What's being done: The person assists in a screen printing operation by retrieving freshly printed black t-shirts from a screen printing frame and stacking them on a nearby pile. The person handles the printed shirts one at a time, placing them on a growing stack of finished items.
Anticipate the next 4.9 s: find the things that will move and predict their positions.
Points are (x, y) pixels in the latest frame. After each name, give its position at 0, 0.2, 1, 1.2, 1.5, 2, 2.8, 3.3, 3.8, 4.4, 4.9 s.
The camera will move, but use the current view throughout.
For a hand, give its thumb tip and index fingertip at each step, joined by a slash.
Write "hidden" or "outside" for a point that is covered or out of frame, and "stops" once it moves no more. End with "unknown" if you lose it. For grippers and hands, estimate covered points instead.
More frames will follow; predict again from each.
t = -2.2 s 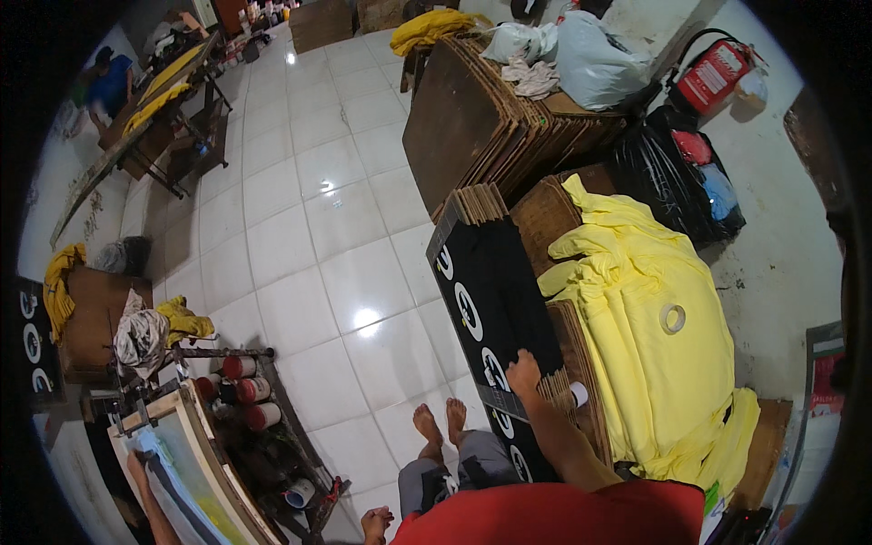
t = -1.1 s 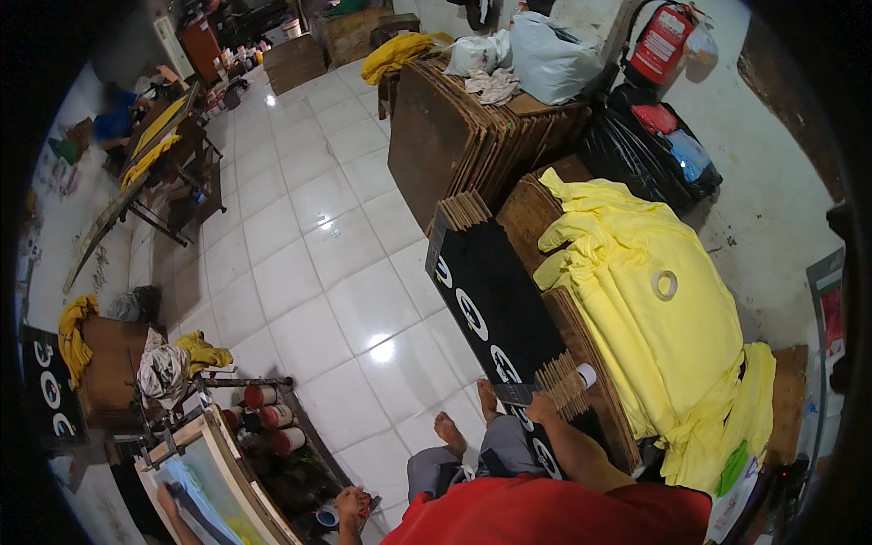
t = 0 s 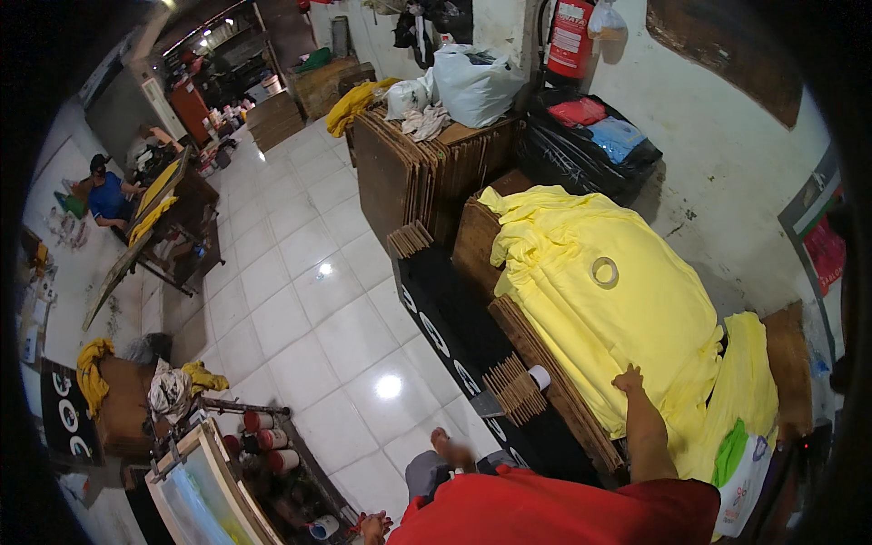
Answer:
left hand: (378, 510)/(383, 513) (388, 521)/(391, 522) (400, 525)/(401, 527) (407, 530)/(409, 532) (397, 526)/(399, 530) (379, 527)/(382, 531) (376, 527)/(378, 529) outside outside outside outside
right hand: (615, 382)/(631, 365) (607, 386)/(626, 363) (608, 385)/(628, 362) (606, 382)/(628, 362) (606, 375)/(624, 360) (486, 462)/(488, 448) (507, 477)/(507, 475) (557, 464)/(559, 466) (541, 456)/(538, 449) (525, 471)/(523, 469) (510, 462)/(513, 462)

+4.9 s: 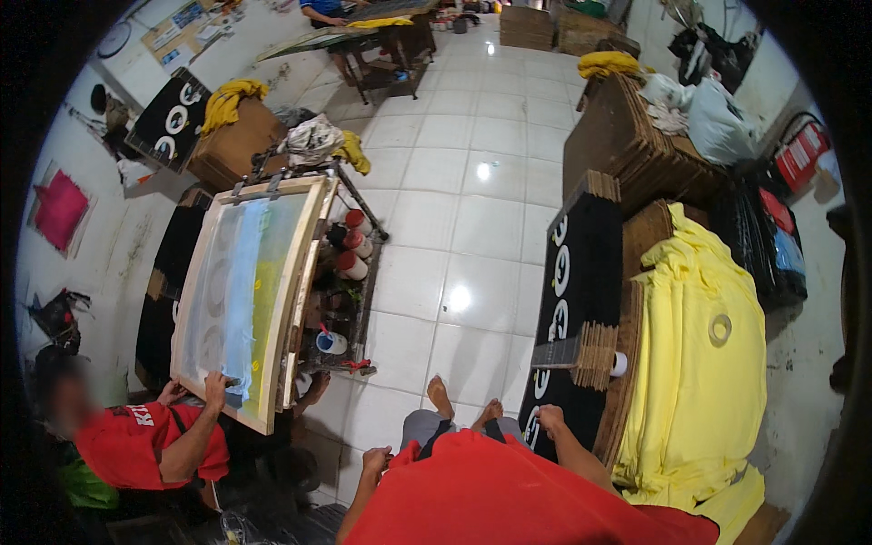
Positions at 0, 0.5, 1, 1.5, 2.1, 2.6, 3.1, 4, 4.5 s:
board with black printed t-shirt: hidden hidden hidden hidden hidden hidden hidden (249, 295) (230, 285)
left hand: (390, 449)/(389, 453) (387, 441)/(388, 446) (397, 434)/(397, 439) (404, 441)/(404, 447) (408, 442)/(409, 447) (408, 441)/(409, 446) (415, 445)/(415, 451) (283, 405)/(287, 408) (272, 411)/(270, 416)
right hand: (534, 411)/(534, 415) (521, 401)/(523, 397) (543, 408)/(542, 410) (542, 403)/(541, 404) (543, 399)/(541, 399) (542, 401)/(541, 402) (546, 398)/(545, 402) (497, 372)/(497, 369) (296, 289)/(292, 290)

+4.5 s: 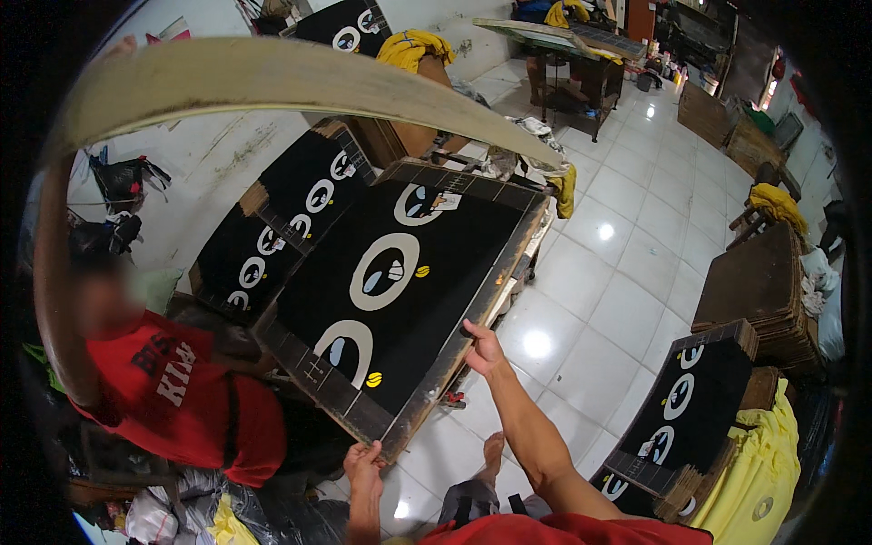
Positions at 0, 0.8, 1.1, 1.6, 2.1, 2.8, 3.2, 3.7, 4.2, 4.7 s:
board with black printed t-shirt: (384, 275) (416, 280) (388, 271) (350, 313) (290, 345) (360, 359) (383, 422) (401, 457) (413, 463) (412, 465)
left hand: (376, 442)/(370, 444) (285, 273)/(286, 269) (289, 186)/(296, 180) (249, 173)/(261, 180) (233, 302)/(234, 280) (300, 360)/(301, 349) (313, 372)/(321, 366) (304, 374)/(303, 373) (304, 379)/(303, 378) (310, 376)/(309, 376)
right hand: (469, 322)/(460, 318) (391, 436)/(410, 415) (301, 433)/(321, 422) (287, 419)/(305, 416) (264, 398)/(272, 398) (305, 386)/(309, 388) (343, 431)/(349, 431) (367, 463)/(373, 466) (381, 474)/(385, 476) (380, 478)/(385, 480)

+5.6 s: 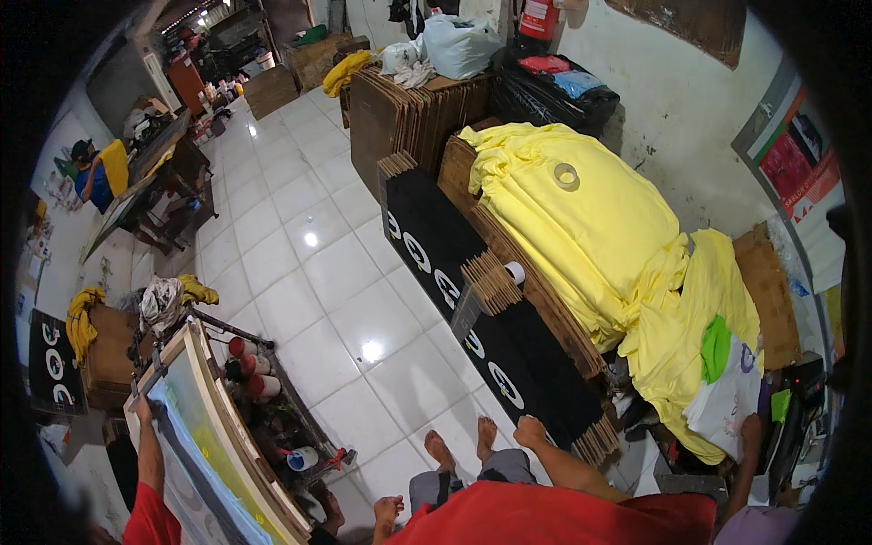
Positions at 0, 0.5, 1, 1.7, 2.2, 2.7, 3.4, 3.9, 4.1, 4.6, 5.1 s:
board with black printed t-shirt: (216, 475) (216, 475) (216, 475) (216, 475) (216, 475) (216, 475) (216, 475) (216, 475) (216, 475) (216, 475) (183, 469)
left hand: (400, 497)/(401, 501) (396, 501)/(394, 504) (408, 492)/(408, 496) (429, 497)/(431, 500) (413, 492)/(418, 497) (368, 483)/(371, 487) (400, 470)/(404, 474) (392, 486)/(397, 489) (392, 485)/(396, 489) (381, 479)/(385, 482) (329, 522)/(327, 534)
right hand: (521, 431)/(522, 427) (504, 431)/(506, 428) (536, 435)/(537, 437) (516, 396)/(518, 399) (511, 388)/(514, 394) (459, 378)/(458, 377) (479, 338)/(481, 343) (458, 353)/(457, 355) (462, 354)/(462, 355) (469, 358)/(471, 360) (355, 377)/(354, 378)

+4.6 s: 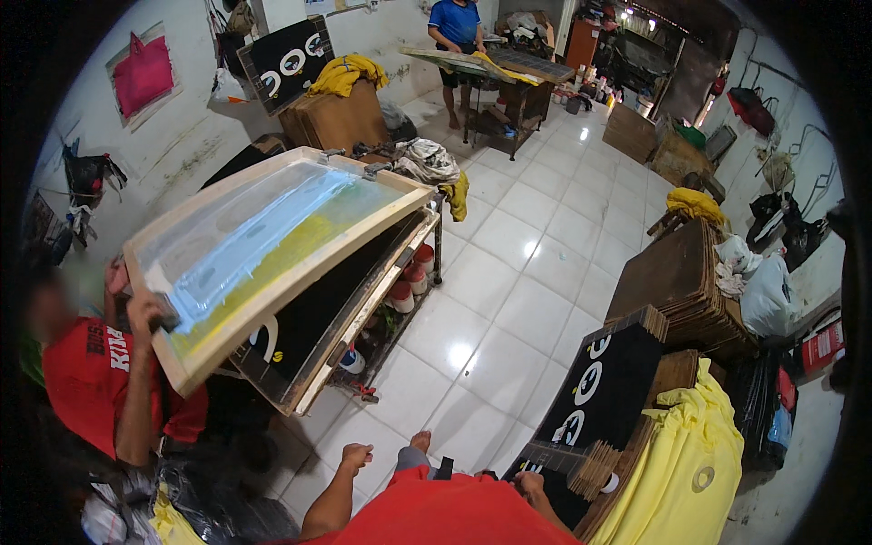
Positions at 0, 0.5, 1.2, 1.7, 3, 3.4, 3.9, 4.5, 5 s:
board with black printed t-shirt: (311, 311) (290, 274) (293, 260) (430, 335) (419, 434) (424, 434) (454, 438) (509, 438) (545, 410)
left hand: (372, 447)/(370, 451) (309, 414)/(296, 413) (296, 406)/(290, 412) (315, 414)/(310, 414) (374, 435)/(361, 396) (430, 463)/(424, 434) (393, 430)/(395, 416) (352, 459)/(348, 457) (368, 488)/(366, 488)
right hand: (515, 478)/(515, 480) (458, 398)/(457, 397) (348, 307)/(347, 301) (525, 456)/(528, 437) outside (436, 502)/(456, 488) (455, 469)/(463, 468) (517, 457)/(526, 457) (559, 426)/(567, 426)

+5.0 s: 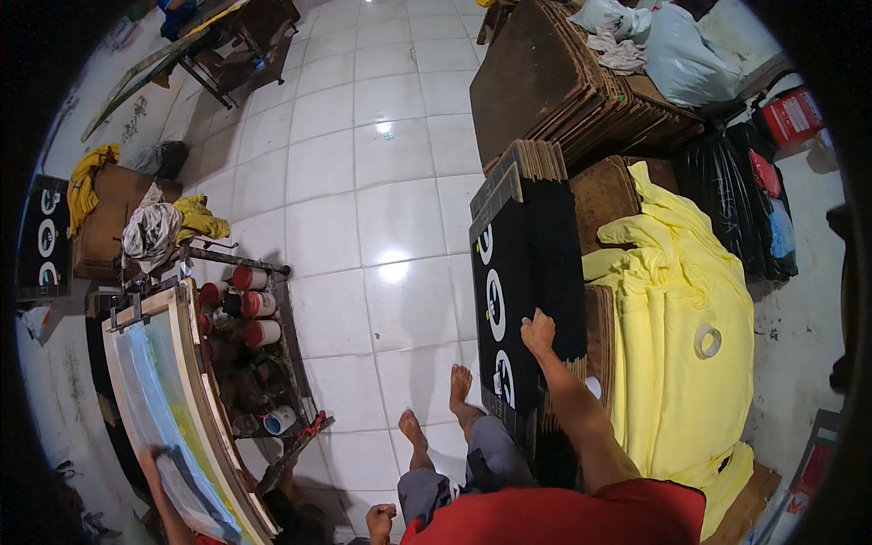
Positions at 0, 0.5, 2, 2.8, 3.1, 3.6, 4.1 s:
board with black printed t-shirt: (499, 305) (499, 276) stops
left hand: (391, 506)/(390, 507) (383, 505)/(381, 506) (358, 496)/(359, 499) (381, 520)/(381, 520) (396, 522)/(396, 524) (400, 531)/(402, 533) (392, 526)/(393, 528)
right hand: (527, 319)/(537, 312) (524, 287)/(530, 284) (473, 467)/(476, 461) (516, 468)/(518, 464) (527, 468)/(528, 467) (512, 448)/(511, 444) (511, 460)/(513, 461)

